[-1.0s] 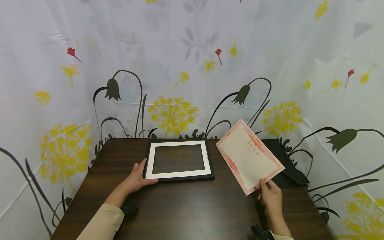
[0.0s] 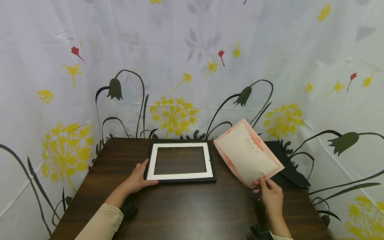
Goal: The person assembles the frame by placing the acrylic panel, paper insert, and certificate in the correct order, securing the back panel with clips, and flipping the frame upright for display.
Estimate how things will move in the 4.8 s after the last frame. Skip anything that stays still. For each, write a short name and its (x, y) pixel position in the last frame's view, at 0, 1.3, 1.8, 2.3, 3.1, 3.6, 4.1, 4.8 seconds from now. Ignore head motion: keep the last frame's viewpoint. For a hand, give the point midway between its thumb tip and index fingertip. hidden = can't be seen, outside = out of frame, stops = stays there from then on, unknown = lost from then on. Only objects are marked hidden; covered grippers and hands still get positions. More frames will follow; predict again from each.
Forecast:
black picture frame with white mat: (181, 161) (182, 162) (183, 162) (186, 163) stops
red-bordered paper certificate: (248, 153) (250, 163) (244, 152) (235, 152) (225, 153) (214, 156) (196, 162) (196, 171)
right hand: (250, 176) (260, 174) (255, 166) (248, 165) (241, 164) (232, 160) (219, 164) (217, 174)

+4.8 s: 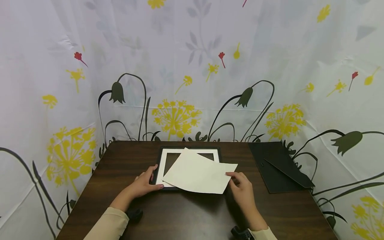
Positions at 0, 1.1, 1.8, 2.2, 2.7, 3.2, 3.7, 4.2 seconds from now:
red-bordered paper certificate: (199, 173) (201, 167) (194, 165) (192, 164) (188, 163) (185, 167) stops
right hand: (220, 175) (220, 176) (213, 171) (211, 170) (208, 169) (208, 168) (216, 171) (215, 173)

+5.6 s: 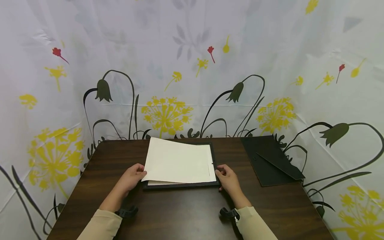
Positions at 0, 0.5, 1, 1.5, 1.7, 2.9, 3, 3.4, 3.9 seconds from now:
left hand: (140, 171) (144, 169) (146, 169) (148, 171) stops
right hand: (208, 168) (208, 168) (208, 168) (208, 166) (206, 167) (208, 166) (208, 167) (211, 170) (273, 167)

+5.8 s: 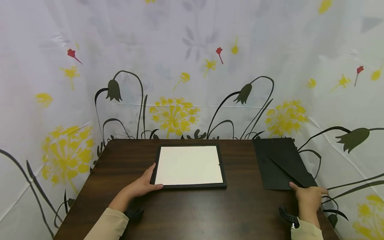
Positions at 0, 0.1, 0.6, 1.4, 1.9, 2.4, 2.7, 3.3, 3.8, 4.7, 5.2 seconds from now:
black back panel with stand: (283, 163) (283, 163) (283, 159) (277, 157) (264, 158) (250, 158) (240, 157) (221, 156) (206, 156) (192, 163) (188, 165)
right hand: (299, 185) (298, 182) (288, 175) (288, 173) (278, 173) (267, 170) (259, 168) (242, 163) (228, 160) (213, 160) (211, 159)

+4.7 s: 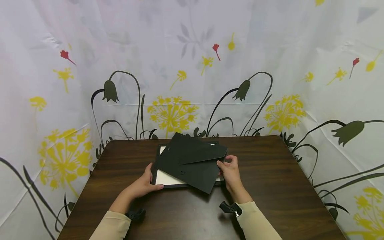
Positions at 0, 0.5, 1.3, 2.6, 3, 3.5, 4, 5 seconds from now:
black back panel with stand: (192, 162) (189, 164) (186, 160) (185, 158) (186, 159) (185, 161) (188, 162) (188, 163)
right hand: (214, 159) (211, 158) (207, 160) (215, 168) stops

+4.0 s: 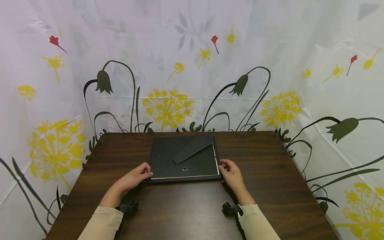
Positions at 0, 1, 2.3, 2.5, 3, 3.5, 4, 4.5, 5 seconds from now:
left hand: (145, 173) (145, 169) (145, 164) (147, 165) (146, 165) (146, 167) (143, 167) (144, 165) (143, 162)
right hand: (211, 163) (211, 163) (211, 163) (210, 164) (210, 164) (209, 164) (212, 162) (213, 161) (219, 155)

